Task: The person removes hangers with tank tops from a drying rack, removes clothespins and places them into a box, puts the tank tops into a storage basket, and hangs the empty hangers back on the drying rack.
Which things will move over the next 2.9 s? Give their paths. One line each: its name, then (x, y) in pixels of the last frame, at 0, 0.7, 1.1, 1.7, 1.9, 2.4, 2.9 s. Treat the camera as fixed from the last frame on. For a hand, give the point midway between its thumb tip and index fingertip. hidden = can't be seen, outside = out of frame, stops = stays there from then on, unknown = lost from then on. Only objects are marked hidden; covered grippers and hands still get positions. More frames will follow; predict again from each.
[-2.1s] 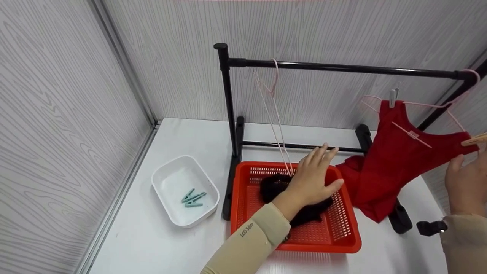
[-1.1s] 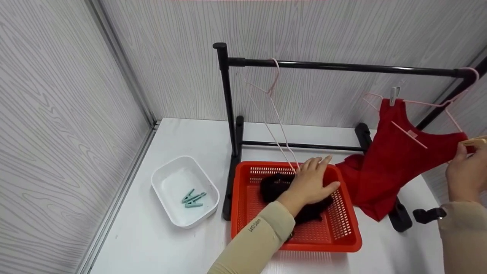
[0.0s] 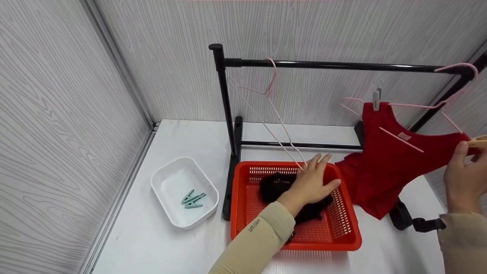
red tank top: (387, 161) (376, 164) (368, 164) (363, 165) (362, 166) (361, 168) hidden
pink wire hanger: (441, 107) (425, 107) (413, 109) (389, 111) (389, 112) (394, 110) hidden
gray clothespin: (377, 100) (355, 105) (344, 109) (325, 116) (326, 117) (328, 114) hidden
yellow clothespin: (478, 142) (468, 137) (459, 136) (435, 136) (435, 137) (440, 137) hidden
right hand: (466, 136) (450, 137) (439, 136) (417, 138) stops

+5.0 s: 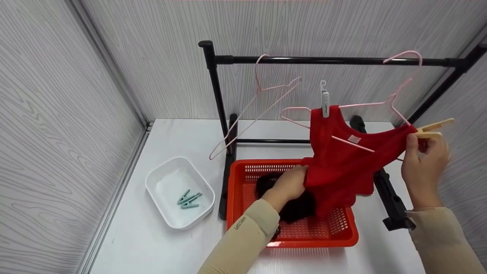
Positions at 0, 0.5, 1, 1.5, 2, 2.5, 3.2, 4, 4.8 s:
red tank top: (342, 166) (342, 153) (341, 149) (337, 157) (340, 172) (335, 174) (333, 175) (333, 175) (329, 175)
left hand: (303, 171) (303, 151) (312, 133) (302, 142) (306, 172) (292, 159) (286, 158) (288, 145) (291, 156)

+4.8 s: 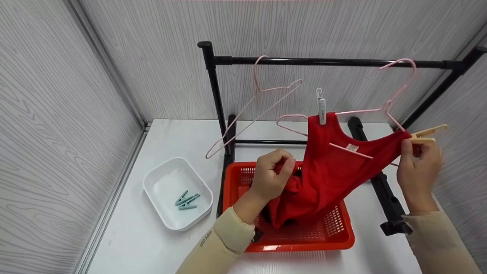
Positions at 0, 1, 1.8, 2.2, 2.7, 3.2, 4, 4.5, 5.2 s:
red tank top: (327, 177) (312, 183) (305, 186) (306, 187) (303, 189) stops
pink wire hanger: (385, 108) (367, 116) (359, 121) (355, 123) (348, 124) (345, 127) (343, 129) stops
gray clothespin: (322, 111) (304, 124) (298, 130) (295, 132) (289, 132) (286, 134) (286, 134) (283, 134) (280, 133)
yellow clothespin: (425, 136) (408, 138) (401, 142) (398, 143) (392, 143) (389, 145) (386, 145) stops
left hand: (290, 158) (272, 182) (285, 166) (280, 137) (282, 120) (285, 130) (286, 133) (285, 133) (279, 129)
right hand: (404, 137) (390, 140) (382, 144) (380, 145) (375, 146) (371, 147) (369, 148) stops

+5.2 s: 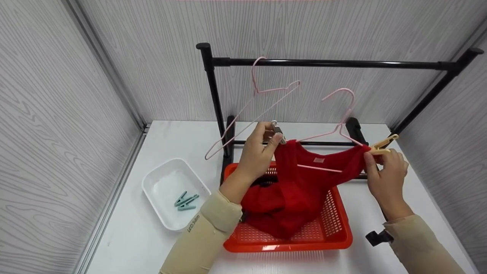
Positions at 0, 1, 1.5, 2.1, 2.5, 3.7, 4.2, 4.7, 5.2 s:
gray clothespin: (279, 133) (251, 134) (220, 139) (185, 158) (176, 177) hidden hidden hidden hidden
left hand: (277, 129) (251, 132) (220, 137) (185, 156) (177, 174) (180, 201) (182, 206) (184, 206) (186, 203)

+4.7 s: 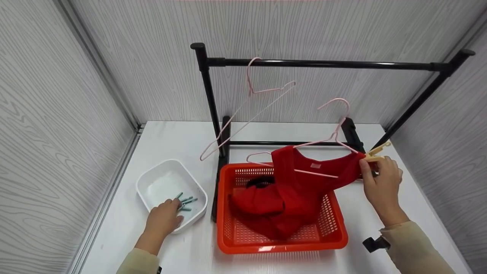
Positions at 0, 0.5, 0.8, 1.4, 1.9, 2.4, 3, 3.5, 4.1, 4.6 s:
red tank top: (294, 193) (293, 193) (293, 193) (291, 193) (290, 192) (290, 194) (294, 201) (299, 208) stops
pink wire hanger: (335, 138) (332, 138) (332, 139) (330, 139) (326, 137) (321, 138) (319, 137) (312, 140) (304, 143) (304, 143)
yellow clothespin: (375, 154) (373, 153) (373, 153) (371, 152) (368, 151) (363, 150) (360, 152) (357, 152) (353, 150) (352, 150)
left hand: (179, 208) (181, 204) (187, 199) (213, 179) (251, 158) (277, 144) (322, 141) (348, 141) (350, 146) (350, 146)
right hand: (360, 157) (358, 157) (358, 157) (356, 157) (353, 156) (348, 155) (346, 156) (343, 157) (340, 159) (341, 162)

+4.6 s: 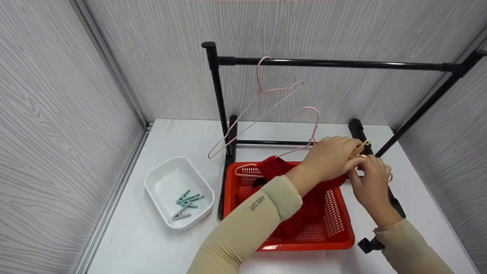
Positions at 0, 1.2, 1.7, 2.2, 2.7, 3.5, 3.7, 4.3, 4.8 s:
red tank top: (308, 208) (308, 208) (307, 208) (306, 208) (305, 206) (301, 205) (297, 203) (295, 198) (295, 196)
pink wire hanger: (311, 143) (309, 143) (308, 143) (307, 143) (313, 141) (317, 140) (317, 140) (320, 143) (323, 143)
yellow clothespin: (361, 150) (361, 150) (360, 151) (358, 150) (356, 145) (340, 148) (329, 149) (290, 149) (244, 153)
left hand: (358, 147) (357, 150) (357, 150) (356, 149) (355, 144) (342, 147) (331, 148) (291, 146) (244, 150)

